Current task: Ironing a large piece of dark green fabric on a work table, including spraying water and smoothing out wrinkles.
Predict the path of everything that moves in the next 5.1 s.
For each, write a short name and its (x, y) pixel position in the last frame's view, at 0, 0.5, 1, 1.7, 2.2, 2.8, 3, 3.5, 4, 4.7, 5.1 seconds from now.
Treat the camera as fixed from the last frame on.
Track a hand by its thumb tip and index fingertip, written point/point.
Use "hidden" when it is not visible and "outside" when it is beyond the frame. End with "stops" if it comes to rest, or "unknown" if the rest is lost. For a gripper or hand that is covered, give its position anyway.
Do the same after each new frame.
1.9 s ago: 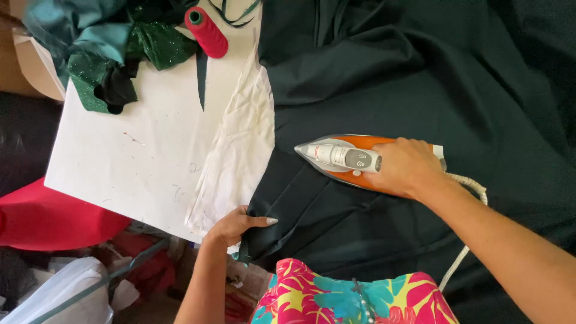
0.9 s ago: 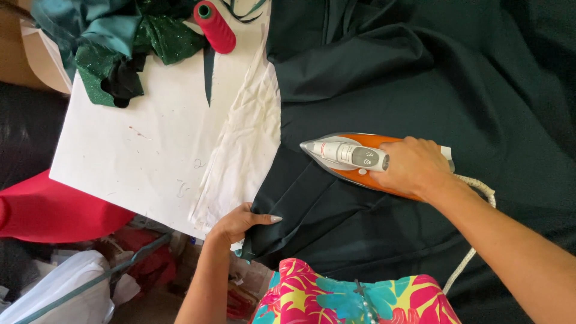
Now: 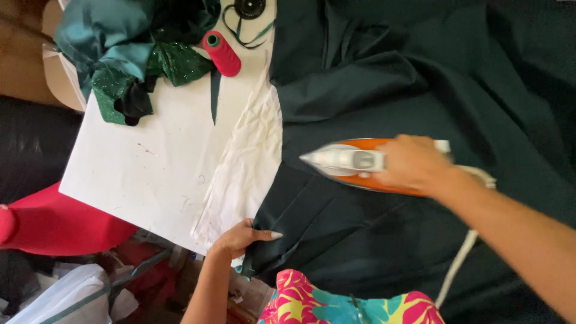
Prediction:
orange and white steam iron: (374, 165) (365, 138) (331, 134) (413, 148) (441, 165) (439, 174) (438, 175) (452, 177) (443, 200) (464, 193) (463, 199)
large dark green fabric: (423, 121) (416, 118) (425, 130) (445, 139) (455, 147) (455, 147) (455, 147) (455, 147) (455, 147) (454, 155) (464, 157)
left hand: (281, 237)/(280, 232) (277, 233)/(278, 228) (279, 234)/(278, 229) (279, 230)/(274, 225) (356, 285)/(353, 285) (354, 300)/(350, 287) (360, 294)/(345, 285) (305, 280)/(299, 279) (283, 170)/(259, 157) (283, 164)/(277, 163) (294, 161)/(267, 165)
right hand: (375, 176)/(386, 170) (357, 153)/(378, 139) (324, 147)/(341, 135) (410, 158)/(430, 157) (432, 176)/(454, 174) (441, 186)/(451, 179) (437, 185)/(449, 176) (456, 185)/(472, 184) (439, 209)/(453, 204) (466, 200)/(482, 193) (470, 214)/(479, 208)

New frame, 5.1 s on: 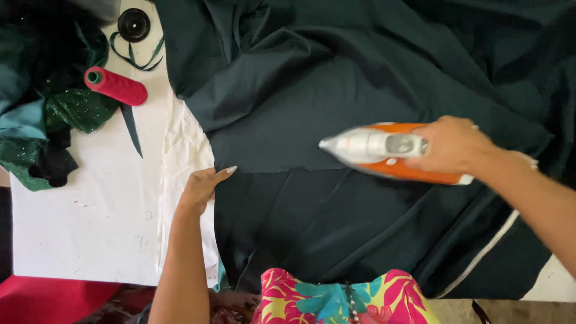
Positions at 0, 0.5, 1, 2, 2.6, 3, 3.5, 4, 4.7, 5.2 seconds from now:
orange and white steam iron: (398, 150) (341, 155) (362, 124) (368, 114) (405, 115) (448, 159) (408, 154) (399, 159) (368, 160) (343, 161)
large dark green fabric: (374, 112) (368, 113) (391, 115) (391, 115) (391, 115) (391, 115) (391, 115) (374, 102) (361, 100) (385, 103)
left hand: (233, 167)/(205, 181) (228, 173)/(227, 175) (234, 170)/(219, 164) (382, 206)/(365, 170) (368, 193)/(355, 156) (344, 185)/(350, 139) (321, 177)/(327, 130) (237, 157)/(215, 157) (221, 147)/(196, 171) (240, 156)/(236, 160)
right hand: (406, 163)/(416, 154) (337, 170)/(350, 158) (355, 133)/(370, 122) (362, 122)/(372, 113) (402, 124)/(431, 115) (447, 175)/(463, 164) (405, 168)/(419, 160) (400, 173)/(413, 165) (367, 176)/(373, 168) (338, 182)/(349, 172)

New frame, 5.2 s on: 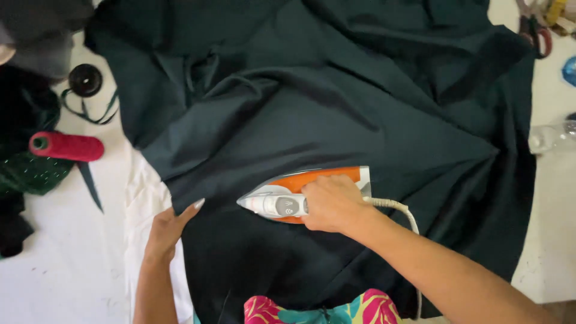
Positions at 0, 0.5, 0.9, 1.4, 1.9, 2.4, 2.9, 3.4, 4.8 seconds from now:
orange and white steam iron: (304, 195) (400, 174) (377, 179) (313, 191) (304, 193) (305, 194) (304, 194) (304, 195) (365, 186)
large dark green fabric: (333, 140) (337, 144) (338, 149) (331, 153) (341, 153) (340, 153) (336, 158) (332, 158) (320, 161)
right hand: (301, 218)/(312, 206) (404, 187)/(411, 181) (380, 196)/(391, 192) (311, 214)/(320, 202) (303, 216)/(312, 201) (304, 216)/(312, 201) (303, 217)/(310, 200) (302, 217)/(311, 202) (367, 201)/(377, 195)

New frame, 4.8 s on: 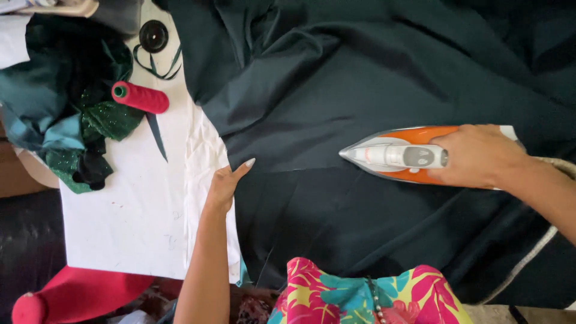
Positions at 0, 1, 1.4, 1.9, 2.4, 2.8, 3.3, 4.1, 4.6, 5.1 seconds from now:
orange and white steam iron: (428, 156) (389, 201) (360, 215) (314, 222) (371, 213) (365, 211) (322, 224) (336, 210) (372, 192) (323, 199)
large dark green fabric: (392, 117) (364, 121) stops
left hand: (252, 159)/(255, 158) (246, 268)/(230, 264) (290, 279)/(283, 288) (290, 269)/(275, 281) (310, 257)/(289, 234) (301, 256)/(286, 236) (305, 271)/(293, 251) (325, 291)/(307, 255) stops
right hand: (430, 171)/(441, 167) (390, 213)/(403, 202) (357, 231)/(363, 217) (304, 236)/(315, 228) (355, 232)/(379, 217) (350, 229)/(372, 210) (303, 245)/(324, 218) (316, 236)/(341, 213) (360, 212)/(386, 203) (305, 219)/(325, 207)

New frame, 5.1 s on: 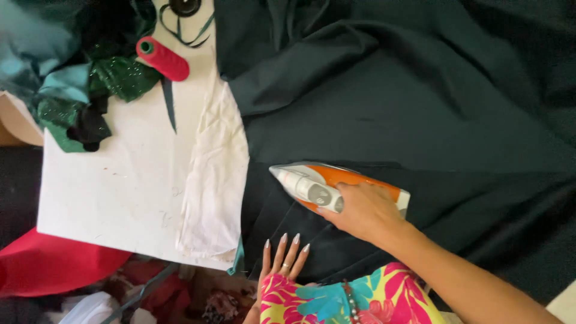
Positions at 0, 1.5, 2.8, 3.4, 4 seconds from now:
orange and white steam iron: (340, 193) (361, 172) (360, 173) (432, 172) (444, 172)
large dark green fabric: (398, 115) (389, 119) (406, 119) (414, 117) (421, 123)
left hand: (320, 283)/(308, 246) (251, 159)/(250, 159) (258, 163)/(253, 163) (253, 163)/(251, 164) (263, 158)/(238, 168)
right hand: (320, 210)/(340, 202) (350, 191)/(368, 183) (350, 190)/(367, 180) (434, 189)/(444, 179) (448, 189)/(452, 177)

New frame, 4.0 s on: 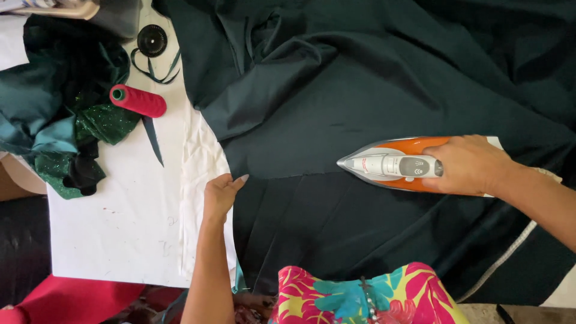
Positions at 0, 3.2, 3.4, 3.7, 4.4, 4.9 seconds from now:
large dark green fabric: (389, 121) (394, 109) (379, 102) (356, 107) (366, 115) (372, 125)
left hand: (245, 177)/(221, 190) (251, 184)/(244, 186) (253, 213)/(249, 218) (262, 277)/(252, 286) (276, 297)/(270, 288) outside

